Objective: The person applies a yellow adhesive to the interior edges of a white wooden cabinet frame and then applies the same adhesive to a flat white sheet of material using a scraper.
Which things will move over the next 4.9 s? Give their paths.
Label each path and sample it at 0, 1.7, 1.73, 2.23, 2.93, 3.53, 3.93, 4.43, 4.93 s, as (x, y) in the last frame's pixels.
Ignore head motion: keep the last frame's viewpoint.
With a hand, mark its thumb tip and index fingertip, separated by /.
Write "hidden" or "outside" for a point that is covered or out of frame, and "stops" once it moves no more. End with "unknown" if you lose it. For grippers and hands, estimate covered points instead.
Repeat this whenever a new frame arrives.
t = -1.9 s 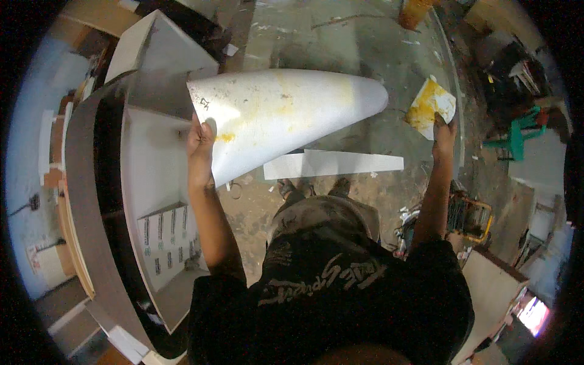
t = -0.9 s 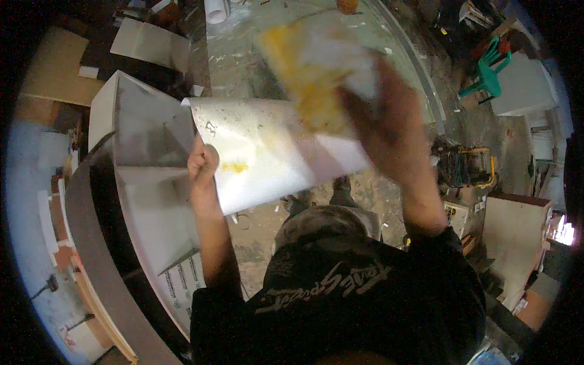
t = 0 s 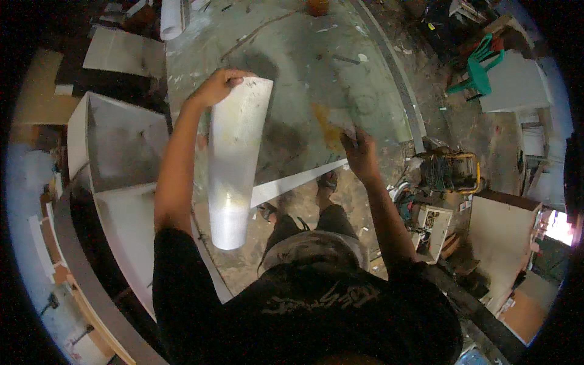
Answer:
large white laminate sheet: (235, 155) (267, 143) (268, 143) (275, 133) (273, 121) (272, 110) (267, 106) (263, 98) (261, 100)
glue-stained flat scraper: (334, 126) (333, 81) (333, 81) (333, 81) (330, 76) (266, 72) (256, 65) (234, 35) (228, 59)
left hand: (241, 82)/(253, 76) (226, 84)/(211, 79) (229, 87)/(213, 80) (253, 108)/(233, 96) unknown
right hand: (345, 137)/(344, 128) (272, 67)/(283, 65) (270, 68)/(282, 66) (272, 56)/(281, 57) (334, 85)/(345, 74) (276, 86)/(274, 76) (265, 66)/(265, 61) (261, 44)/(257, 41) (238, 74)/(237, 71)

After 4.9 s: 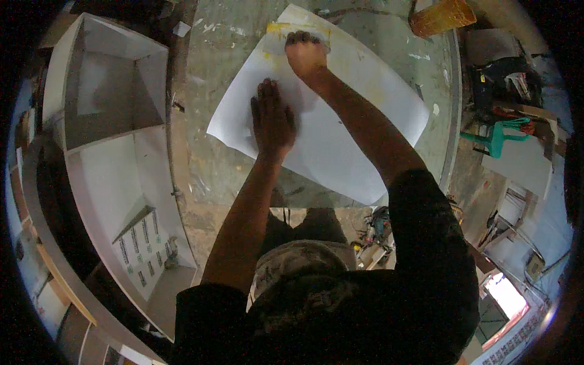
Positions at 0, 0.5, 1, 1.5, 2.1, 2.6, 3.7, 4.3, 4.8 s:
large white laminate sheet: (317, 108) (314, 99) (316, 95) (319, 95) (321, 91) (317, 90) (317, 95) (315, 101) (320, 94)
glue-stained flat scraper: (297, 35) (275, 49) (284, 46) (313, 74) (305, 57) (294, 42) outside (294, 53) (328, 57)
right hand: (293, 51)/(292, 46) (279, 52)/(279, 44) (291, 52)/(290, 45) (312, 83)/(314, 72) (319, 54)/(313, 46) (302, 51)/(299, 45) (298, 19)/(291, 14) (314, 61)/(309, 52) (347, 62)/(342, 53)

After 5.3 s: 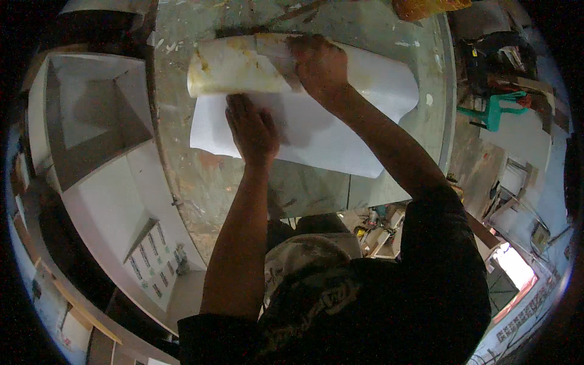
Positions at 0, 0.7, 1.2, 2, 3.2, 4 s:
large white laminate sheet: (299, 108) (300, 89) (301, 134) (306, 135) (299, 140) (300, 139)
glue-stained flat scraper: (281, 55) (415, 46) (385, 190) (378, 139) (287, 102) (276, 24)
left hand: (263, 110)/(241, 91) (261, 112)/(236, 95) (271, 166)/(245, 159) (231, 164)/(196, 169) (270, 154)/(232, 149) (266, 152)/(233, 145)
right hand: (306, 42)/(299, 37) (416, 48)/(408, 31) (385, 191)/(389, 184) (386, 136)/(385, 124) (288, 99)/(302, 83) (290, 2)/outside

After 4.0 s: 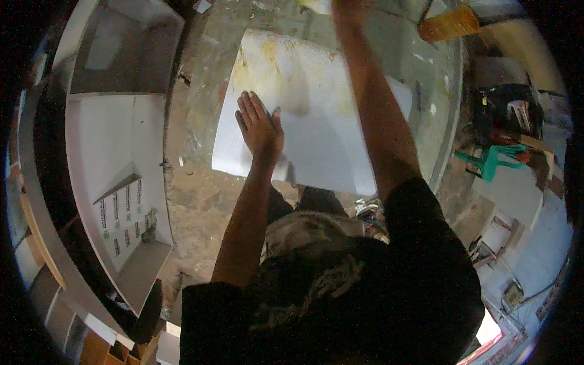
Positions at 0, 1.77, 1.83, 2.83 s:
glue-stained flat scraper: (319, 5) (418, 126) stops
small gray metal bar: (418, 96) (241, 98) (241, 97) (310, 128)
left hand: (276, 111)/(250, 94) (267, 107)/(237, 83) (264, 106)/(236, 84) (317, 198)/(311, 160)
right hand: outside (424, 143)/(416, 149) (414, 151)/(410, 157) (374, 162)/(374, 167)

